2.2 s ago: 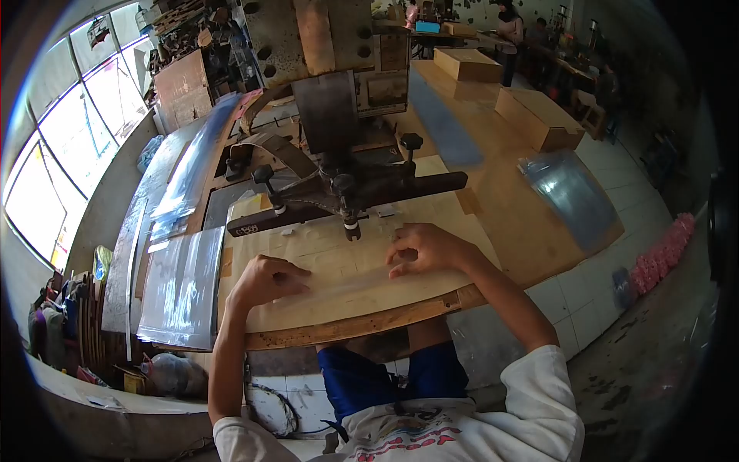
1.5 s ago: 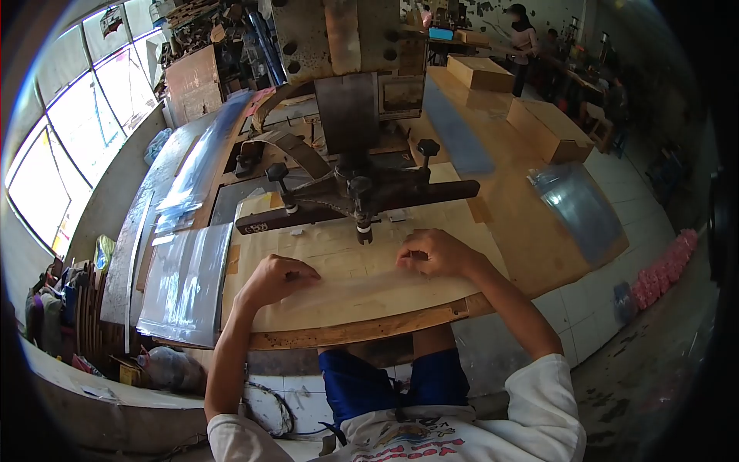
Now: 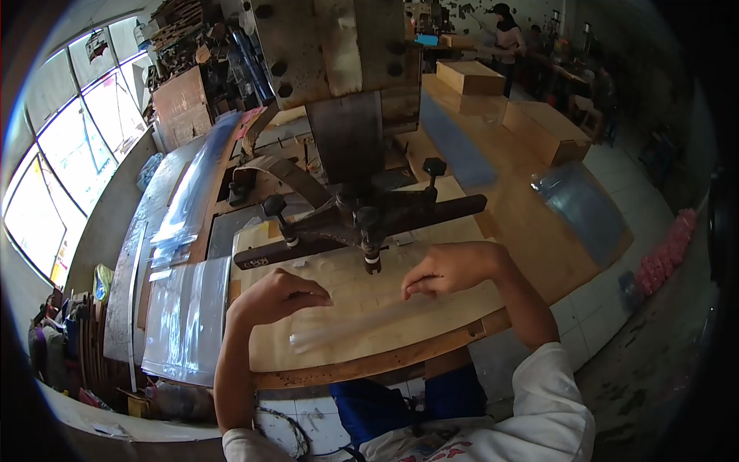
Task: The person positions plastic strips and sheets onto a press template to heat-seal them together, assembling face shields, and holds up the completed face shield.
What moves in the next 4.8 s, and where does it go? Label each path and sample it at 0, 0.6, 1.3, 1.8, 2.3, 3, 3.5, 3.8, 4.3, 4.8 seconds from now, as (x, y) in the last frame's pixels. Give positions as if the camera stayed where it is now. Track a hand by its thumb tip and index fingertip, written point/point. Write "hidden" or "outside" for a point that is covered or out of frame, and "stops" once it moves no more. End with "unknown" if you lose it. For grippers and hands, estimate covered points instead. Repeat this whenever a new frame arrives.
narrow ribbed clear plastic strip: (369, 308) (372, 306) (371, 292) (364, 284) (359, 282) (356, 279) (357, 283) (356, 283) (357, 279) (356, 276)
left hand: (320, 301)/(325, 296) (318, 297)/(315, 292) (323, 294)/(329, 288) (323, 300)/(327, 293) (317, 291)/(325, 280) (321, 290)/(325, 279) (315, 288)/(320, 276) (318, 277)/(318, 272) stops
right hand: (413, 292)/(407, 295) (424, 287)/(423, 282) (410, 284)/(405, 280) (409, 279)/(401, 272) (395, 283)/(387, 277) (390, 278)/(384, 272) (392, 275)/(384, 269) (391, 271)/(386, 265) (394, 268)/(388, 261) (392, 261)/(388, 255)

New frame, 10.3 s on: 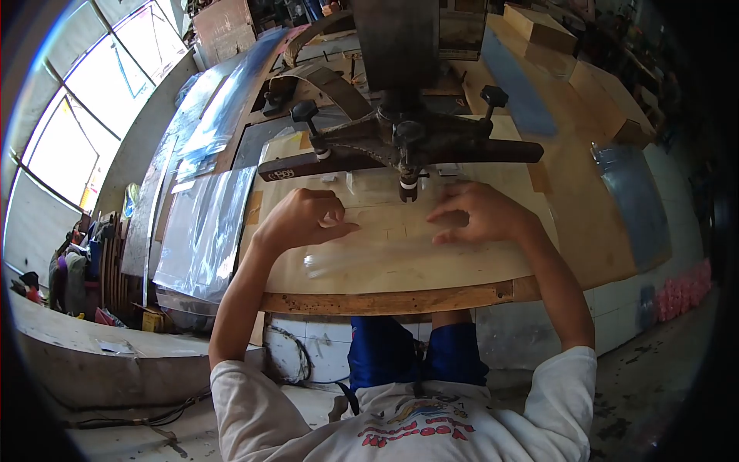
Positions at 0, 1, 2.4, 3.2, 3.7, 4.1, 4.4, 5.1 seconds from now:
left hand: (351, 228)/(331, 219) (365, 253)/(333, 238) (366, 248)/(331, 237) (364, 246)/(327, 235) (367, 246)/(329, 237) stops
right hand: (440, 245)/(435, 218) (437, 261)/(428, 238) stops

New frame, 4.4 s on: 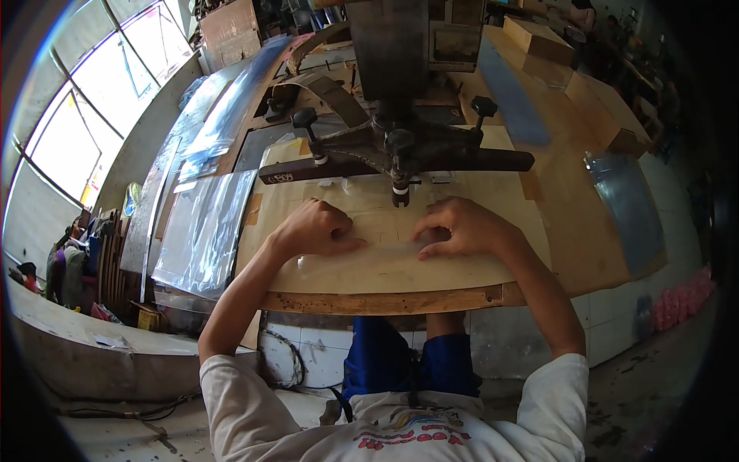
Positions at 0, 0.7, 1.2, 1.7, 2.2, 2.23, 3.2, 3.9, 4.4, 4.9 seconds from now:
clear plastic sheet: (382, 214) (382, 214) (382, 214) (386, 214) (385, 212) (385, 212) (385, 213) (374, 221) (367, 145) (346, 164)
narrow ribbed clear plastic strip: (381, 202) (381, 202) (381, 202) (384, 200) (383, 197) (383, 197) (382, 198) (386, 179) outside outside
left hand: (358, 243)/(326, 238) (360, 243)/(329, 238) (354, 233)/(329, 229) (324, 194)/(336, 171) (331, 189)/(339, 171) (331, 189)/(340, 172) (329, 193)/(340, 178) (331, 206)/(326, 204) (263, 68)/(269, 81) (232, 60)/(237, 68)
right hand: (426, 261)/(420, 239) (424, 260)/(418, 238) (427, 226)/(428, 217) (429, 189)/(433, 182) (428, 189)/(425, 177) (427, 189)/(426, 178) (426, 187)/(430, 185) (439, 209)/(443, 209) (476, 31)/(477, 22) (505, 15)/(497, 6)

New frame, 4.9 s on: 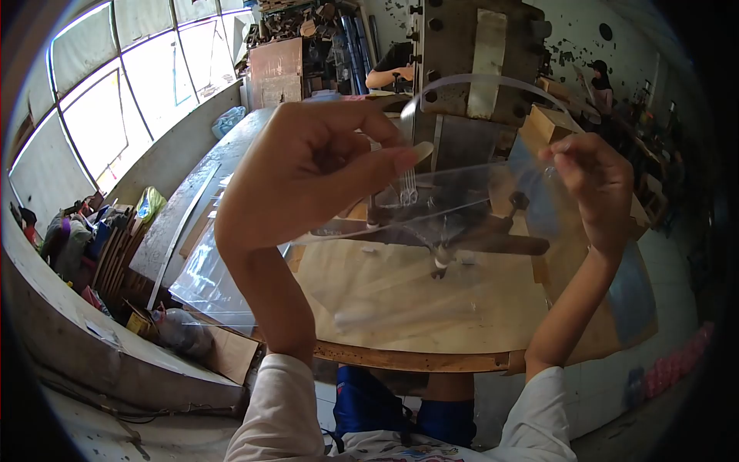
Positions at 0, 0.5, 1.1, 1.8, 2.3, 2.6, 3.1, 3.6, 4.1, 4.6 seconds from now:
clear plastic sheet: (445, 248) (441, 262) (464, 252) (489, 250) (467, 244) (345, 286) (344, 342) (351, 332) (351, 314) (386, 339)
narrow ribbed clear plastic strip: (487, 79) (486, 89) (508, 97) (515, 94) (411, 92) (204, 189) (218, 230) (280, 210) (299, 200) (302, 201)
left hand: (407, 159)/(399, 162) (409, 182)/(403, 179) (429, 180)/(421, 178) (415, 194)/(412, 181) (383, 145)/(394, 136) (348, 177)/(345, 173) (348, 252)/(343, 241) (397, 260)/(374, 235) (440, 226)/(421, 203) (500, 209)/(515, 123)
right hand: (557, 157)/(554, 149) (549, 161)/(547, 155) (570, 170)/(566, 165) (573, 183)/(567, 172) (527, 325)/(520, 283) (444, 297)/(434, 254) (390, 287)/(408, 248) (396, 278)/(418, 247) (429, 240)/(450, 200) (492, 227)/(495, 189)

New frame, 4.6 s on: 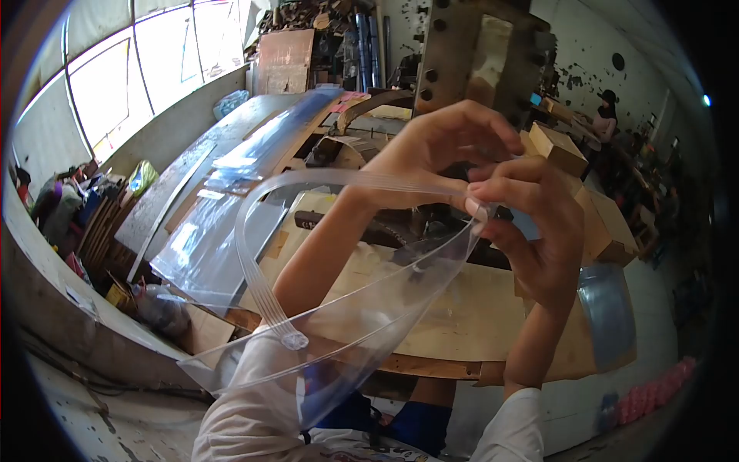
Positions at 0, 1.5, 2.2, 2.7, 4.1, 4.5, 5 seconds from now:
clear plastic sheet: (352, 329) (411, 250) (408, 236) (416, 245) (419, 267) (415, 264) (410, 259)
narrow ribbed clear plastic strip: (283, 180) (437, 95) (437, 263) (436, 238) (434, 283) (427, 272) (432, 252)
left hand: (481, 211)/(506, 127) (333, 196)/(341, 148) (345, 172)/(367, 157) (335, 173)/(358, 176) (319, 194)/(316, 211) (310, 183)/(314, 167) (313, 200)/(283, 166)
right hand: (471, 228)/(477, 189) (496, 224)/(507, 165) (513, 206)/(508, 175) (515, 217)/(515, 209) (517, 233)/(515, 225) (508, 241)/(504, 226) (505, 231)/(506, 223)

